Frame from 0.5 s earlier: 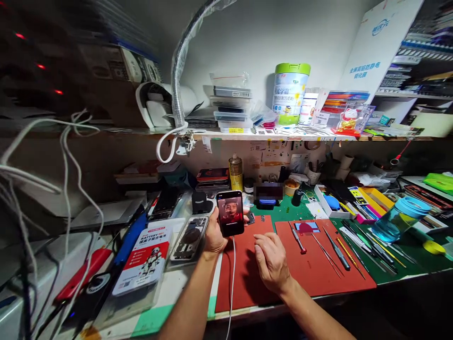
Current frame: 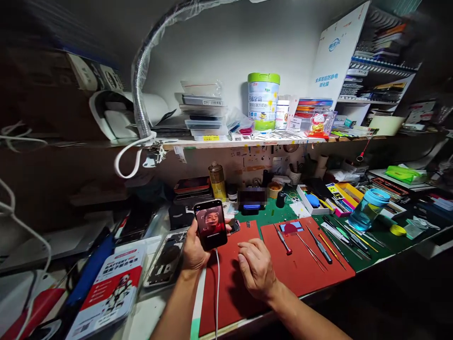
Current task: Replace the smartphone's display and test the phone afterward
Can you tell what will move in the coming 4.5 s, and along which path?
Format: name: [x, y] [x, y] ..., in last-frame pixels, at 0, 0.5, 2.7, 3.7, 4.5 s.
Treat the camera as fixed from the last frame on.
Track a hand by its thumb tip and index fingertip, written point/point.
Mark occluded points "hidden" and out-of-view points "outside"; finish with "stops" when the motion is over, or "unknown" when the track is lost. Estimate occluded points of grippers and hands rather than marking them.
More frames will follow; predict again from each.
black smartphone: [211, 225] [211, 222] hidden [222, 227] [224, 273]
white charging cable: [217, 295] [219, 301] hidden [215, 327] outside
right hand: [242, 258]/[235, 258] [240, 257]/[235, 257] [211, 254]/[205, 239] [235, 265]/[228, 252] [246, 315]/[248, 286]

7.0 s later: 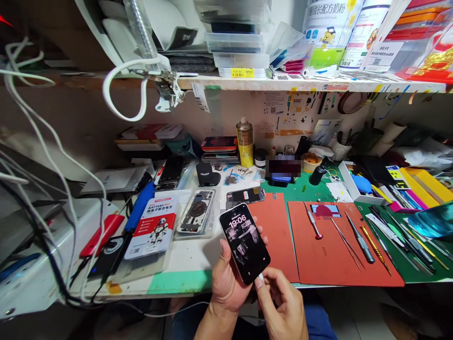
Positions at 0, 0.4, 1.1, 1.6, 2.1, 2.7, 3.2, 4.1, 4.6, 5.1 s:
black smartphone: [245, 244] [240, 242] [239, 242] [238, 241] [237, 239] [221, 241] [236, 246] [256, 246] stops
white charging cable: [259, 285] [258, 278] [255, 278] [255, 278] [255, 277] [192, 332] [204, 303] stops
left hand: [225, 239]/[247, 222] [220, 239]/[240, 223] [218, 237]/[239, 223] [218, 236]/[241, 221] [217, 234]/[238, 215] [198, 232]/[223, 213] [217, 234]/[243, 223] [241, 231]/[260, 225] stops
right hand: [258, 282]/[254, 279] [258, 279]/[253, 271] [257, 280]/[251, 273] [257, 282]/[252, 273] [257, 278]/[250, 269] [202, 324]/[202, 339] unknown

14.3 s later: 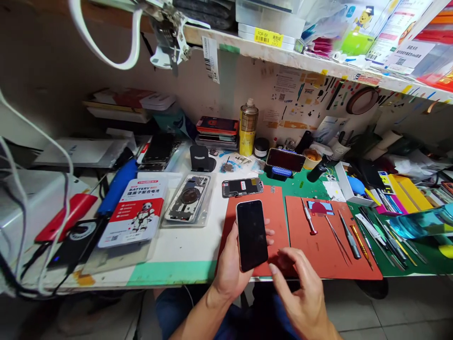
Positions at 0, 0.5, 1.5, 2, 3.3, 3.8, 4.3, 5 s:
black smartphone: [252, 234] [250, 232] [252, 232] hidden [259, 236] [260, 234] [260, 236] [260, 239]
left hand: [237, 220]/[261, 218] [239, 225]/[251, 214] unknown
right hand: [275, 266]/[278, 252] [251, 269]/[270, 235] [254, 265]/[273, 231] [250, 265]/[268, 235] [277, 247]/[262, 217] [277, 245]/[263, 214] [277, 245]/[260, 217] [285, 251]/[270, 218]

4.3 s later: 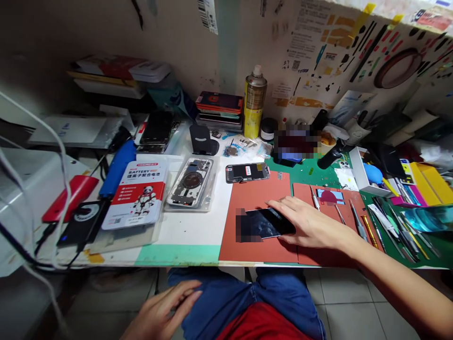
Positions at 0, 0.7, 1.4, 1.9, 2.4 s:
left hand: [194, 296]/[197, 292] [245, 242]/[246, 209] [246, 243]/[248, 212] [244, 244]/[249, 215] [243, 247]/[248, 214]
right hand: [283, 232]/[265, 204] [290, 239]/[276, 206] stops

